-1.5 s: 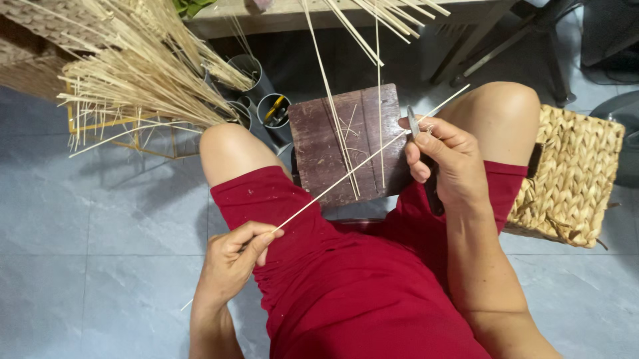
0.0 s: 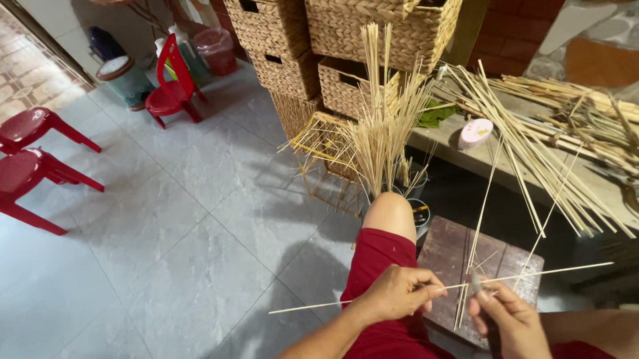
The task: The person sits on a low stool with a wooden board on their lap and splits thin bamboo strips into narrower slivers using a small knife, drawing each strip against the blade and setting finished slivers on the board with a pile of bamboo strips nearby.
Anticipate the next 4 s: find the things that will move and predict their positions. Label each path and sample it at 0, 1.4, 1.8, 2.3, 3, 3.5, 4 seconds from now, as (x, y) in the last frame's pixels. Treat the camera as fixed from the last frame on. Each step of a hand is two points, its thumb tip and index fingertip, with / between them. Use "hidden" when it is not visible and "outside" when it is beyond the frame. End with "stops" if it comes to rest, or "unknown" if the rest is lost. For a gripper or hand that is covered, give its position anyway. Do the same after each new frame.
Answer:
thin bamboo strip: (442, 288) (396, 299) (382, 290) (388, 295) (391, 288) (400, 287) (384, 301)
small knife with dark handle: (485, 309) (542, 342) (521, 336) (522, 338) (460, 312) (422, 304) (523, 335)
left hand: (443, 292)/(443, 295) (375, 295)/(380, 298) (371, 291)/(375, 296) (379, 294)/(381, 294) (377, 289)/(382, 288) (382, 291)/(387, 287) (378, 300)/(381, 301)
right hand: (484, 298)/(472, 284) (551, 308)/(541, 298) (529, 315)/(520, 287) (523, 310)/(511, 293) (463, 300)/(453, 276) (422, 296)/(409, 280) (530, 310)/(517, 293)

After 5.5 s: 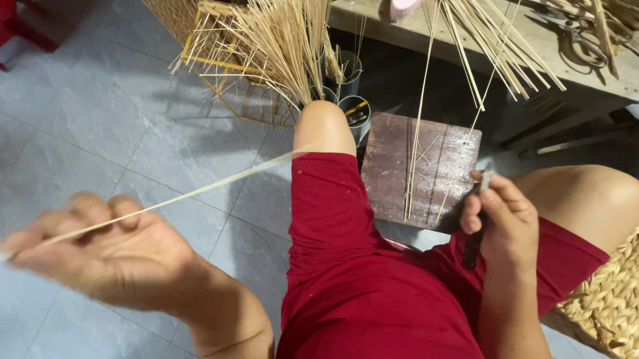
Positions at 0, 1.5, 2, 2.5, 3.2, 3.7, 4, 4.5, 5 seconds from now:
thin bamboo strip: (150, 208) (430, 182) (384, 201) (352, 177) (440, 186) (402, 200) (376, 206) (424, 184) (422, 193)
small knife with dark handle: (477, 217) (422, 216) (486, 210) (558, 213) (407, 228) (466, 218) (516, 213) (436, 233) (469, 216)
left hand: (36, 246)/(52, 231) (367, 214)/(371, 212) (326, 217)/(331, 213) (307, 208)/(314, 206) (371, 219)/(376, 218) (338, 219)/(344, 220) (320, 218)/(327, 220) (372, 210)/(380, 207) (361, 212)/(366, 212)
right hand: (488, 194)/(477, 177) (420, 202)/(408, 187) (493, 184)/(485, 171) (581, 186)/(580, 173) (403, 216)/(390, 203) (469, 193)/(457, 178) (533, 191)/(525, 176) (430, 213)/(418, 191) (472, 192)/(465, 177)

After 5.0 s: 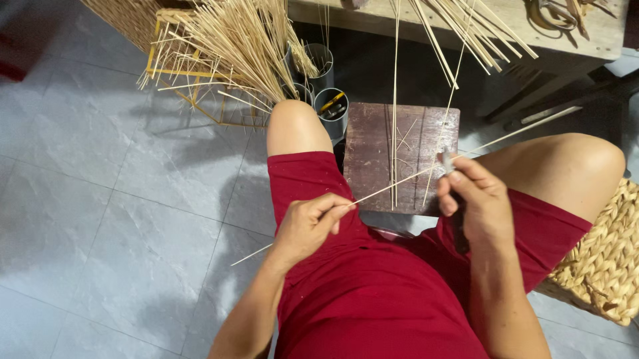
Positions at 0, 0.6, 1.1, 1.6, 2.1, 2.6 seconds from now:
thin bamboo strip: (404, 181) (322, 163) (405, 175) (409, 178) (393, 190) (358, 212)
small knife with dark handle: (454, 197) (515, 187) (393, 213) (403, 210) (425, 205) (407, 210)
left hand: (346, 207)/(351, 206) (278, 206)/(286, 203) (348, 215)/(358, 215) (347, 215)/(351, 216) (333, 220)/(337, 220) (354, 218)/(361, 208)
right hand: (454, 173)/(446, 159) (533, 161)/(536, 136) (387, 202)/(372, 186) (398, 199)/(384, 184) (425, 188)/(412, 174) (403, 197)/(388, 184)

